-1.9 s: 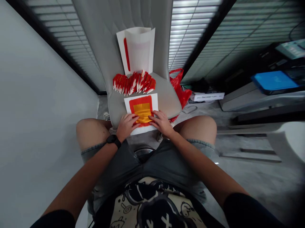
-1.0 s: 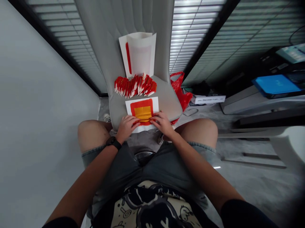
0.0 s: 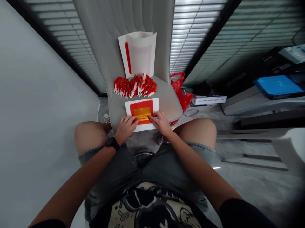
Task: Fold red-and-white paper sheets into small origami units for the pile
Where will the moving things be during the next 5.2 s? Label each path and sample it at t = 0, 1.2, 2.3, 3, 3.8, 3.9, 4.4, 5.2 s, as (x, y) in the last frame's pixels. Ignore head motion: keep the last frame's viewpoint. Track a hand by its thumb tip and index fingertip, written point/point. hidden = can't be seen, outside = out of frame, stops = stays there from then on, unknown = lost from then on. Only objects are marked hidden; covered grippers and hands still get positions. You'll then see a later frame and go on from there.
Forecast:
left hand: (135, 125)/(140, 119) (134, 130)/(137, 120) (141, 133)/(141, 122) (139, 130)/(141, 121) (136, 128)/(135, 118) (135, 128)/(135, 118) (144, 129)/(144, 119) (141, 133)/(142, 122)
right hand: (151, 119)/(147, 116) (140, 128)/(143, 117) (150, 125)/(157, 116) (146, 125)/(151, 115) (149, 127)/(153, 117) (148, 126)/(153, 118) (153, 127)/(150, 119) (151, 127)/(153, 119)

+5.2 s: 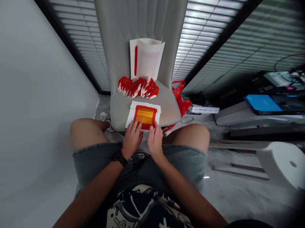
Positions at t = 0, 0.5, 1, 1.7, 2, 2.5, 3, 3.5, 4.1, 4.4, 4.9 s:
left hand: (141, 132)/(142, 122) (139, 125)/(141, 119) (139, 124)/(140, 117) (138, 125)/(139, 117) (138, 124)/(139, 117) (138, 123)/(140, 117) (138, 123)/(139, 118) (137, 121)/(138, 118) (137, 123)/(138, 119) (137, 121)/(138, 118) (137, 119)/(139, 116)

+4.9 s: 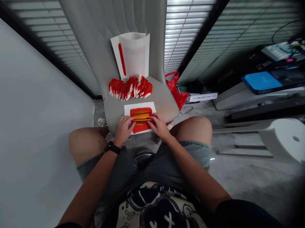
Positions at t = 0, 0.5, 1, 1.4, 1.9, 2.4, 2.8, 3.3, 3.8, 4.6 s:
left hand: (135, 122)/(136, 119) (135, 123)/(137, 120) (135, 122)/(137, 119) (133, 123)/(137, 120) (131, 121)/(131, 119) (130, 120)/(131, 119) (130, 120)/(132, 118) (138, 130)/(139, 121) stops
right hand: (149, 122)/(147, 118) (148, 122)/(147, 120) (148, 120)/(147, 118) (148, 120)/(147, 118) (149, 119)/(147, 117) (149, 119)/(147, 118) (149, 119)/(147, 117) (149, 122)/(146, 116) (146, 128)/(149, 116) (139, 129)/(141, 118)

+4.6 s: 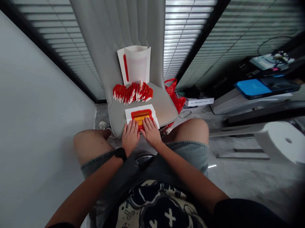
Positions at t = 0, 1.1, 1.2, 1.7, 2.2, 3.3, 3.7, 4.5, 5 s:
left hand: (139, 132)/(138, 122) (138, 132)/(134, 122) (138, 131)/(133, 121) (141, 132)/(140, 123) (140, 130)/(140, 121) (144, 131)/(145, 121) stops
right hand: (141, 130)/(142, 120) (147, 128)/(148, 118) (146, 128)/(148, 118) (147, 133)/(148, 121) (153, 131)/(148, 121) (157, 120)/(156, 121) (156, 119)/(157, 120) (158, 117)/(157, 116) (148, 125)/(147, 121)

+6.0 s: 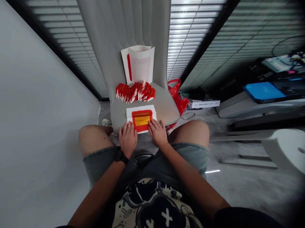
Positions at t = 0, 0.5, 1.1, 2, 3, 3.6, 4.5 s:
left hand: (136, 131)/(135, 123) (132, 136)/(132, 128) (144, 134)/(145, 125) (140, 125)/(143, 120) (140, 127)/(143, 125) (143, 126)/(145, 123) (129, 114)/(133, 115)
right hand: (150, 128)/(147, 122) (151, 124)/(149, 120) (148, 121)/(145, 116) (149, 126)/(146, 119) (161, 132)/(151, 122) (158, 129)/(152, 123) (155, 134)/(151, 122)

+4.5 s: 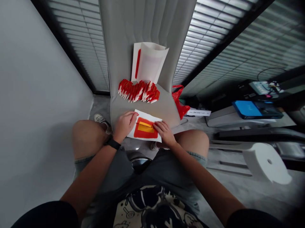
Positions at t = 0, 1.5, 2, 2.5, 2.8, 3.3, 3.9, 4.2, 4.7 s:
red-and-white paper sheet with gold center: (145, 127) (143, 125) (139, 127) (136, 126) (137, 126) (137, 126) (138, 126) stops
left hand: (133, 113)/(136, 115) (147, 135)/(145, 127) (135, 129)/(139, 126) (138, 128)/(135, 117) (139, 130)/(136, 116) (139, 129)/(136, 116) (139, 129)/(139, 115) (138, 129)/(139, 118) (140, 128)/(140, 118)
right hand: (155, 137)/(152, 124) (144, 124)/(141, 118) (141, 122)/(140, 119) (138, 122)/(135, 116) (138, 125)/(135, 116) (137, 129)/(134, 116) (149, 128)/(147, 120) (151, 137)/(149, 139) (145, 134)/(144, 137)

